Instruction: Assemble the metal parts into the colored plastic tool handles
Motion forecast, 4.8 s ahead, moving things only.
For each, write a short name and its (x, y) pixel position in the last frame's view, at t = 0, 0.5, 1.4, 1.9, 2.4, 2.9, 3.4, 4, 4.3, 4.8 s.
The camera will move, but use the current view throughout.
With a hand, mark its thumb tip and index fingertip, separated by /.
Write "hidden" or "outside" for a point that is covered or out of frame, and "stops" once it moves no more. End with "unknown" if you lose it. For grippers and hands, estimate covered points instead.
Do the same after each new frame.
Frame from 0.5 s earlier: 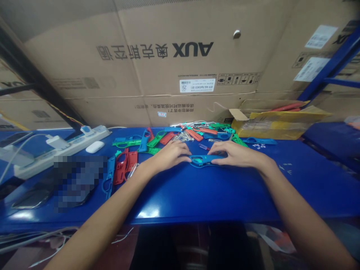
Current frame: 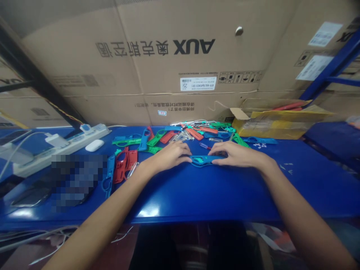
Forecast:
blue plastic handle cover half: (206, 159) (207, 159) (206, 160) (206, 159) (206, 160) (206, 161) (205, 161) (201, 149) (199, 145) (201, 150)
blue lighter body with long metal tube: (204, 163) (204, 163) (204, 163) (203, 162) (204, 163) (203, 163) (202, 163) (199, 151) (197, 146) (199, 151)
left hand: (193, 161)/(193, 159) (192, 162)/(192, 159) (192, 163)/(191, 160) (193, 162)/(192, 159) (193, 164)/(193, 160) (191, 164)/(192, 162) (188, 162)/(189, 165) (183, 152)/(185, 151) (187, 146)/(186, 144) (190, 148)/(192, 149)
right hand: (212, 162)/(207, 159) (212, 163)/(207, 159) (210, 163)/(206, 159) (211, 161)/(206, 157) (211, 163)/(207, 159) (211, 163)/(207, 161) (211, 163)/(209, 162) (210, 152)/(200, 147) (207, 148)/(200, 143) (201, 151)/(200, 149)

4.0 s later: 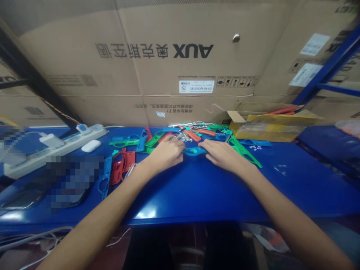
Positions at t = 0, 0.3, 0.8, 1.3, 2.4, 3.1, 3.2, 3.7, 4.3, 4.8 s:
blue plastic handle cover half: (199, 151) (197, 146) (198, 152) (203, 143) (200, 150) (201, 154) (201, 154) (201, 152) (209, 142) (206, 142)
blue lighter body with long metal tube: (196, 153) (195, 148) (197, 152) (202, 144) (198, 150) (197, 153) (197, 153) (198, 151) (205, 139) (209, 139)
left hand: (181, 153)/(183, 152) (185, 148)/(184, 145) (188, 150)/(190, 151) (192, 143)/(193, 126) (188, 148)/(190, 145) (194, 153)/(191, 150) (194, 154)/(191, 151) (192, 150)/(194, 150) (191, 142)/(205, 132) (210, 152)/(211, 155)
right hand: (207, 153)/(198, 149) (205, 149)/(198, 145) (199, 153)/(198, 150) (205, 147)/(201, 141) (199, 155)/(201, 153) (196, 156)/(201, 155) (196, 157)/(201, 156) (195, 156)/(200, 154) (195, 139)/(196, 143) (221, 124)/(201, 126)

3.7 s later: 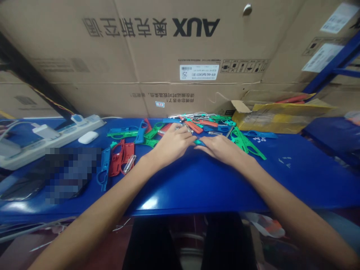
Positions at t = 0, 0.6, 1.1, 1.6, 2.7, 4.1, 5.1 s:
blue plastic handle cover half: (202, 143) (211, 133) (208, 133) (206, 134) (198, 139) (210, 176) (211, 184)
blue lighter body with long metal tube: (200, 143) (208, 130) (212, 130) (210, 128) (198, 132) (217, 172) (219, 181)
left hand: (193, 141)/(195, 142) (193, 132)/(208, 122) (213, 143)/(213, 147) (210, 144)/(206, 156) (208, 138)/(208, 143) (215, 188)/(214, 168) (212, 192)/(216, 179)
right hand: (196, 148)/(201, 146) (197, 129)/(198, 134) (226, 113)/(204, 116) (205, 127)/(206, 127) (294, 167)/(296, 170) (232, 170)/(224, 155) (220, 178)/(218, 165)

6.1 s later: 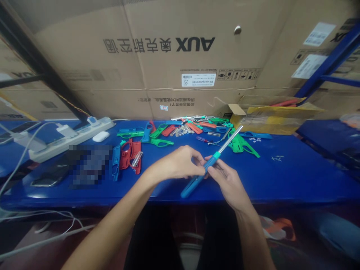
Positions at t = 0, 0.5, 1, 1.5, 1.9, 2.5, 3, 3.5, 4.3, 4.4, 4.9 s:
blue plastic handle cover half: (198, 180) (198, 180) (195, 185) (216, 165) (210, 162) (212, 169) (217, 156) (196, 146) (193, 149) stops
blue lighter body with long metal tube: (206, 169) (210, 165) (211, 165) (219, 163) (216, 160) (217, 170) (229, 156) (190, 144) (189, 148) stops
left hand: (204, 173)/(205, 172) (208, 172)/(201, 171) (208, 174)/(204, 173) (212, 171)/(215, 170) (208, 170)/(210, 161) (204, 172)/(208, 166) (212, 168)/(211, 145) (186, 126)/(185, 124) (186, 148)/(183, 149) (186, 149)/(182, 149) (184, 149)/(182, 152)
right hand: (208, 167)/(203, 160) (208, 168)/(203, 160) (208, 166)/(205, 163) (215, 163)/(213, 162) (212, 165)/(211, 157) (208, 170)/(209, 167) (225, 152)/(227, 149) (187, 148)/(195, 144) (188, 151)/(194, 150) stops

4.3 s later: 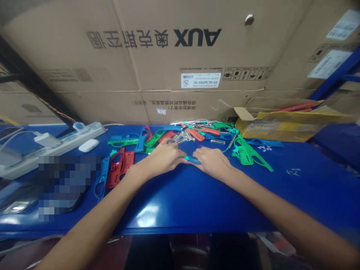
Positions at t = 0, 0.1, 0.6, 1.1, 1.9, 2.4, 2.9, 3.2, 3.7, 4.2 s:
blue plastic handle cover half: (195, 160) (194, 160) (194, 160) (198, 158) (201, 162) (214, 158) (213, 161) (212, 163) (215, 140) (204, 155)
blue lighter body with long metal tube: (191, 159) (190, 159) (190, 160) (194, 158) (197, 164) (203, 163) (202, 165) (201, 165) (206, 163) (196, 163)
left hand: (187, 159)/(183, 161) (186, 160)/(182, 161) (185, 161)/(182, 164) (182, 159)/(182, 156) (186, 164)/(185, 164) (195, 168)/(194, 159) (193, 170)/(192, 163) (193, 170)/(190, 163) (193, 170)/(191, 164) (197, 153)/(199, 149)
right hand: (189, 162)/(196, 160) (189, 163)/(195, 160) (187, 164)/(195, 162) (192, 169)/(199, 159) (195, 164)/(198, 162) (207, 151)/(212, 161) unknown

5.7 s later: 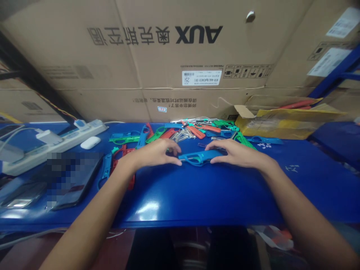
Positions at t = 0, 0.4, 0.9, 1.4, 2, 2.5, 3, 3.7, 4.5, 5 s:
blue plastic handle cover half: (203, 156) (205, 157) (205, 158) (204, 158) (206, 158) (201, 152) (201, 149) (202, 145) (206, 150) (208, 153)
blue lighter body with long metal tube: (197, 162) (201, 161) (202, 161) (201, 161) (203, 161) (199, 154) (200, 151) (197, 146) (202, 150) (204, 153)
left hand: (182, 165)/(181, 157) (187, 163)/(186, 158) (188, 161)/(188, 159) (188, 160)/(187, 159) (188, 160)/(183, 161) (187, 156)/(186, 154) (190, 148)/(195, 146) (181, 144)/(187, 139) (198, 151)/(197, 146) (197, 151)/(196, 151)
right hand: (210, 161)/(206, 152) (210, 162)/(207, 154) (211, 163)/(210, 156) (210, 162)/(208, 156) (209, 163)/(209, 156) (209, 153)/(206, 150) (208, 151)/(199, 145) (203, 151)/(209, 148) (202, 154)/(208, 153) (200, 158)/(207, 155)

